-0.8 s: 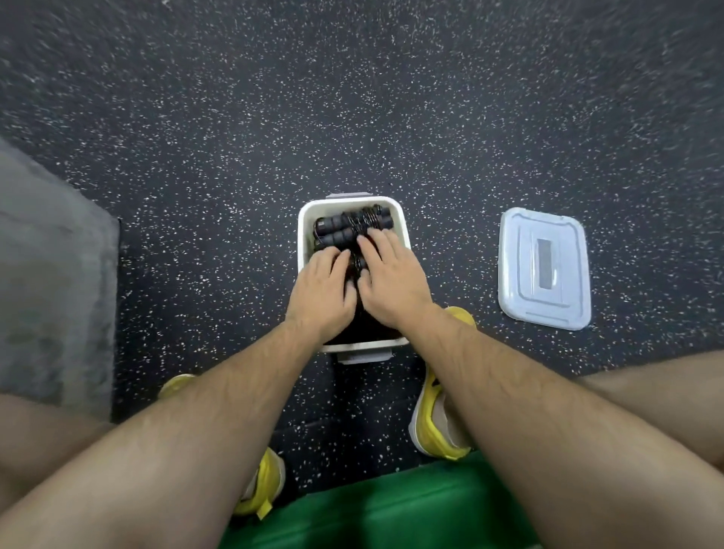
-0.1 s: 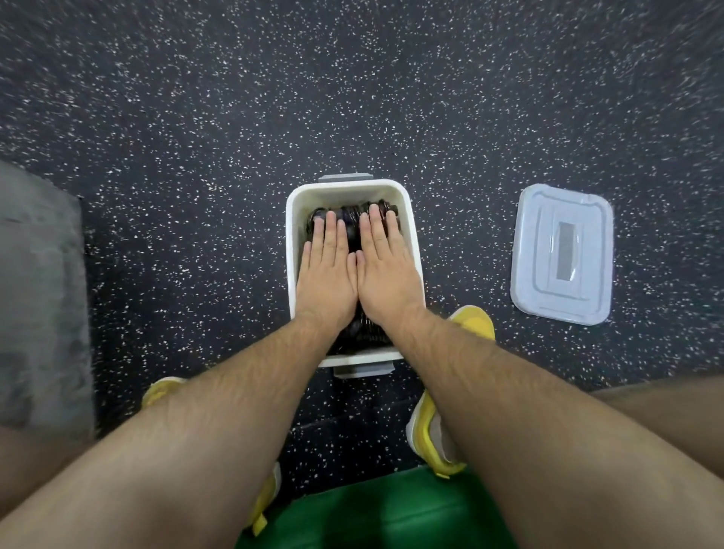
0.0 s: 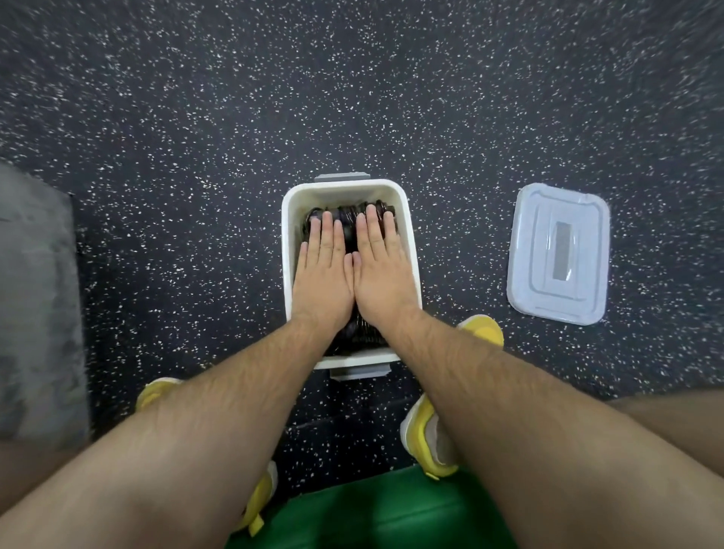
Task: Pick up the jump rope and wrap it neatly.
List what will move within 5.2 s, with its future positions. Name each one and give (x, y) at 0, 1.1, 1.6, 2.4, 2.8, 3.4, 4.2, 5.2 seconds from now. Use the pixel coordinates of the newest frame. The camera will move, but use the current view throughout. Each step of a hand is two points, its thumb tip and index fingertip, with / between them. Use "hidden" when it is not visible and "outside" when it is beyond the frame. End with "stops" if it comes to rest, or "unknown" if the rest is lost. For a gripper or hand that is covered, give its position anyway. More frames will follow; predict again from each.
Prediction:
pale blue plastic box lid: (560, 254) (560, 254) (561, 251) (525, 198) (363, 272) (351, 270) stops
left hand: (344, 254)/(328, 222) (533, 243)/(510, 243) (538, 270)/(531, 243) (519, 209)/(497, 158) (356, 287)/(327, 247) (359, 281)/(315, 247) (399, 282)/(373, 223) (401, 280)/(374, 225)
right hand: (358, 251)/(370, 216) (536, 262)/(538, 249) (561, 283)/(605, 273) (518, 238)/(604, 212) (367, 312)/(441, 262) (352, 307)/(425, 265) (344, 206)/(344, 153) (396, 234)/(384, 196)

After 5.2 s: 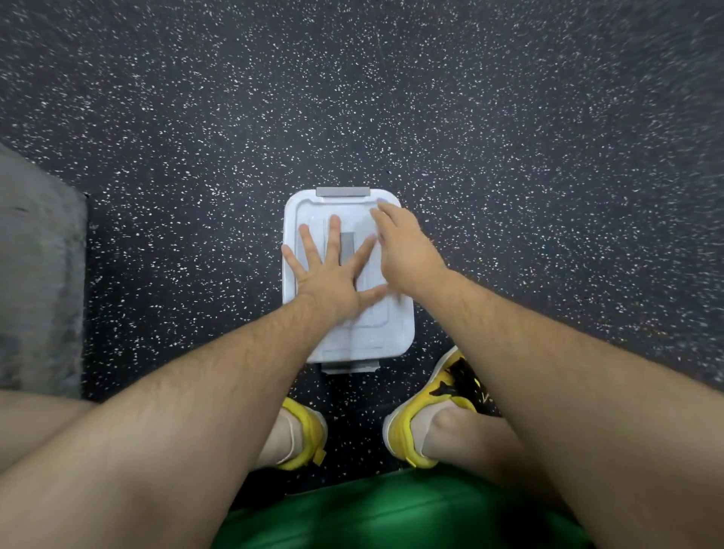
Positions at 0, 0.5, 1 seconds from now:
left hand: (391, 283)/(369, 233) (352, 338)/(357, 300) (364, 371)/(359, 309)
right hand: (388, 241)/(379, 207) (365, 345)/(369, 299) (365, 369)/(371, 314)

